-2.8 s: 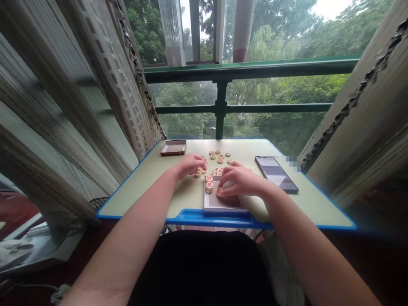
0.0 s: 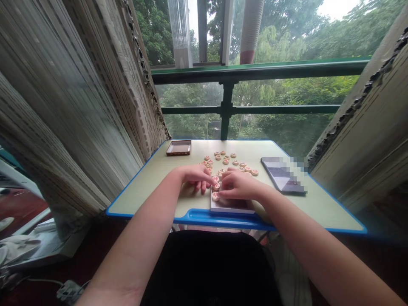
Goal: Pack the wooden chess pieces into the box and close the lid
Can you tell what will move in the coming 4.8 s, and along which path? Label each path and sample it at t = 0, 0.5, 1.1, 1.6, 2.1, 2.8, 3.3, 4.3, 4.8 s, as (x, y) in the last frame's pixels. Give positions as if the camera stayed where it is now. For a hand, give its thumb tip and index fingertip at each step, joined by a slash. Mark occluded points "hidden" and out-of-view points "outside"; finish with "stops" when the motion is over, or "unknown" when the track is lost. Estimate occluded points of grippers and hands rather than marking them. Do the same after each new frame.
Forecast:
left hand: (217, 185)/(209, 187) (212, 185)/(209, 187) (215, 162)/(211, 165) (214, 162)/(209, 166) (204, 156)/(203, 160) (204, 163)/(204, 166) (216, 165)/(222, 163) (217, 166)/(222, 167) (207, 164)/(214, 162)
right hand: (218, 195)/(228, 195) (220, 184)/(228, 191) (254, 161)/(246, 157) (249, 173)/(242, 170) (245, 178)/(234, 170) (236, 172)/(232, 170) (234, 169)/(231, 165) (233, 169)/(227, 169) (230, 174)/(228, 177)

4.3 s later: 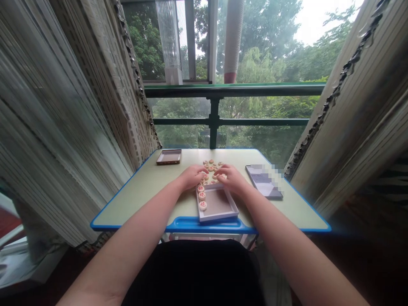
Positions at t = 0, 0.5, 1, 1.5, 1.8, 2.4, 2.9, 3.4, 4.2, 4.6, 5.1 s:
round wooden chess piece: hidden hidden hidden hidden hidden hidden hidden hidden (202, 171) (203, 162) (209, 169)
left hand: (204, 173)/(209, 175) (195, 172)/(202, 170) (207, 170)/(212, 176) (207, 167)/(210, 174) (206, 166)/(209, 177) (208, 169)/(209, 178) (208, 171)/(208, 178) (208, 176)/(208, 178) (205, 175)/(205, 170) (205, 164)/(203, 160) (210, 171)/(210, 170)
right hand: (218, 176)/(214, 177) (216, 181)/(214, 184) (220, 175)/(217, 177) (219, 179)/(215, 181) (220, 177)/(215, 181) (215, 181)/(215, 181) (218, 179)/(215, 180) (218, 178)/(216, 178) (220, 172)/(219, 173) (217, 171)/(213, 170) (212, 176)/(210, 169)

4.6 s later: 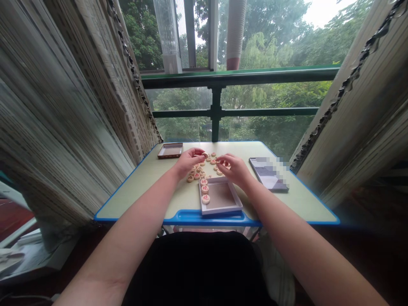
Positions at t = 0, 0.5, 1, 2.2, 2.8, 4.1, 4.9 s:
round wooden chess piece: (205, 156) (211, 163) (210, 167) (205, 196) stops
round wooden chess piece: hidden hidden hidden hidden hidden (224, 164) (215, 200)
left hand: (207, 157)/(205, 153) (211, 164)/(212, 163) (209, 160)/(211, 161) (204, 157)/(206, 162) (201, 170)/(198, 172) (201, 163)/(198, 169) (201, 168)/(198, 173)
right hand: (219, 164)/(215, 163) (214, 169)/(212, 162) (211, 172)/(211, 167) (205, 201)/(206, 196) (216, 175)/(214, 176) (224, 167)/(224, 164) (221, 198)/(214, 197)

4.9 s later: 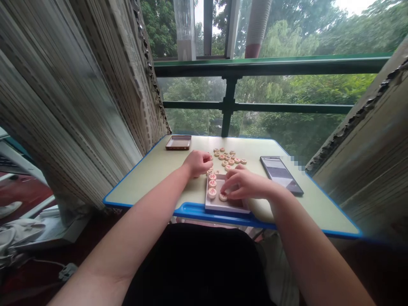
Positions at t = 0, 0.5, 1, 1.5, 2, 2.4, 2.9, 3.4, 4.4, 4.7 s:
round wooden chess piece: (223, 196) (220, 201) (212, 202) stops
left hand: (209, 162)/(206, 167) (210, 159)/(204, 164) (210, 161)/(205, 165) (210, 161)/(205, 165) (210, 161)/(205, 166) (210, 163)/(207, 168) (203, 162)/(203, 171) (205, 172)/(208, 173) (204, 171)/(206, 175) (206, 174)/(211, 174)
right hand: (229, 195)/(222, 193) (225, 200)/(222, 197) (217, 205)/(219, 195) (212, 195)/(212, 191) (220, 176)/(216, 179) (239, 161)/(234, 159) (240, 165)/(230, 163) (235, 169)/(232, 168) (227, 173)/(222, 168) (224, 175)/(219, 171)

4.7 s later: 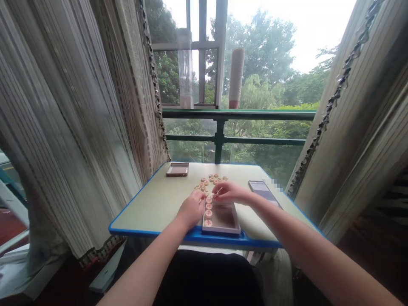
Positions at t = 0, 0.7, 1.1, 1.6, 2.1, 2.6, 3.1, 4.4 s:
shallow white box tray: (221, 216) (221, 216) (221, 216) (221, 216) (221, 216) (221, 216) (221, 216) (226, 204)
left hand: (203, 198)/(206, 198) (202, 196)/(207, 196) (197, 201)/(204, 197) (193, 201)/(200, 198) (195, 198)/(199, 197) (201, 177)/(205, 176) (203, 183)/(203, 183) (199, 185)/(201, 182)
right hand: (218, 198)/(213, 195) (219, 198)/(213, 200) (220, 203)/(214, 204) (224, 213)/(221, 212) (221, 191)/(220, 190) (223, 189)/(222, 189) (226, 189)/(223, 191) (226, 190)/(227, 194)

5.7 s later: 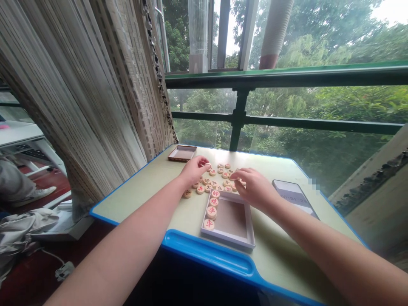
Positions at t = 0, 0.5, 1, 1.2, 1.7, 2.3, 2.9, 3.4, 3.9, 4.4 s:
round wooden chess piece: (207, 162) (225, 173) (225, 182) (217, 203) (213, 223) (213, 222) (217, 223) (220, 228) (225, 226) (225, 227)
left hand: (211, 167)/(210, 166) (226, 178)/(227, 169) (221, 175)/(225, 168) (217, 169)/(222, 167) stops
right hand: (238, 179)/(231, 179) (227, 184)/(226, 177) (225, 188)/(227, 182) (218, 209)/(219, 201) (218, 226)/(215, 222) (215, 229)/(215, 219) (223, 225)/(216, 228) (230, 231)/(224, 231) (229, 226)/(228, 222) (230, 228)/(228, 227)

